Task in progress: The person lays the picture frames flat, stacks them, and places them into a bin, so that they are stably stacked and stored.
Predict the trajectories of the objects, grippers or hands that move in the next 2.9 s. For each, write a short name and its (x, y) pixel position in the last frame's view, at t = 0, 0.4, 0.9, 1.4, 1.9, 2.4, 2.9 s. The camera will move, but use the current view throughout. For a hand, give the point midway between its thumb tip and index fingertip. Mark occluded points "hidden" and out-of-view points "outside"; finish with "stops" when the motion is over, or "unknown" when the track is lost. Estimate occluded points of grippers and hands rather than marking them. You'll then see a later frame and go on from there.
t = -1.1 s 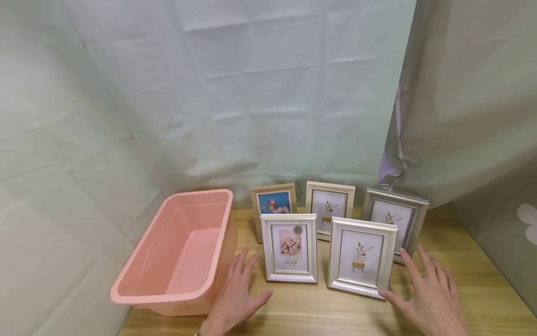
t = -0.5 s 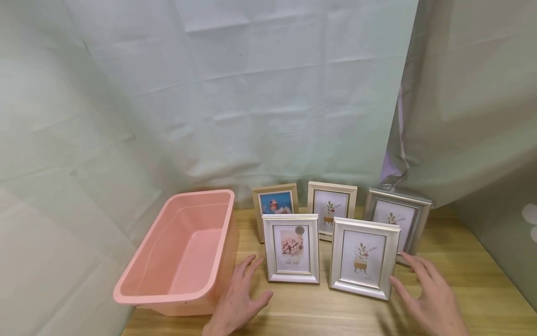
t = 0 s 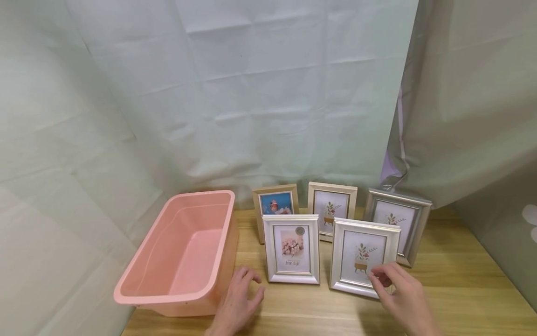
left hand: (252, 288) (250, 293) (250, 297) (250, 301) stops
right hand: (361, 276) (341, 275) (319, 254) (305, 228) (297, 226) (299, 225) (296, 230)

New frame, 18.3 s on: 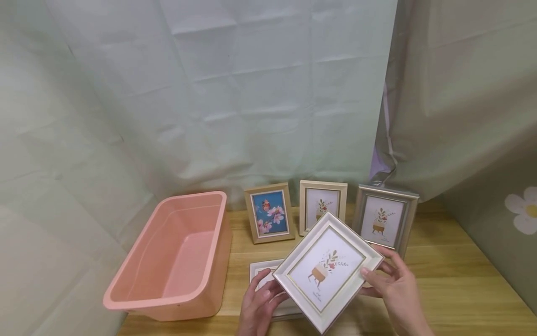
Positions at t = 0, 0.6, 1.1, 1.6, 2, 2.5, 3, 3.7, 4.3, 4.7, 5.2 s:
pearl-white frame with potted plant picture: (327, 271) (310, 268) (295, 275) (290, 277) (288, 280) (287, 283) stops
left hand: (261, 282) (265, 291) (255, 298) (249, 297) (249, 296) (249, 296) (248, 298) (248, 301) stops
right hand: (356, 259) (341, 269) (325, 282) (315, 289) (314, 296) (312, 301) (310, 304) (308, 303) (311, 275) (296, 241) (281, 205)

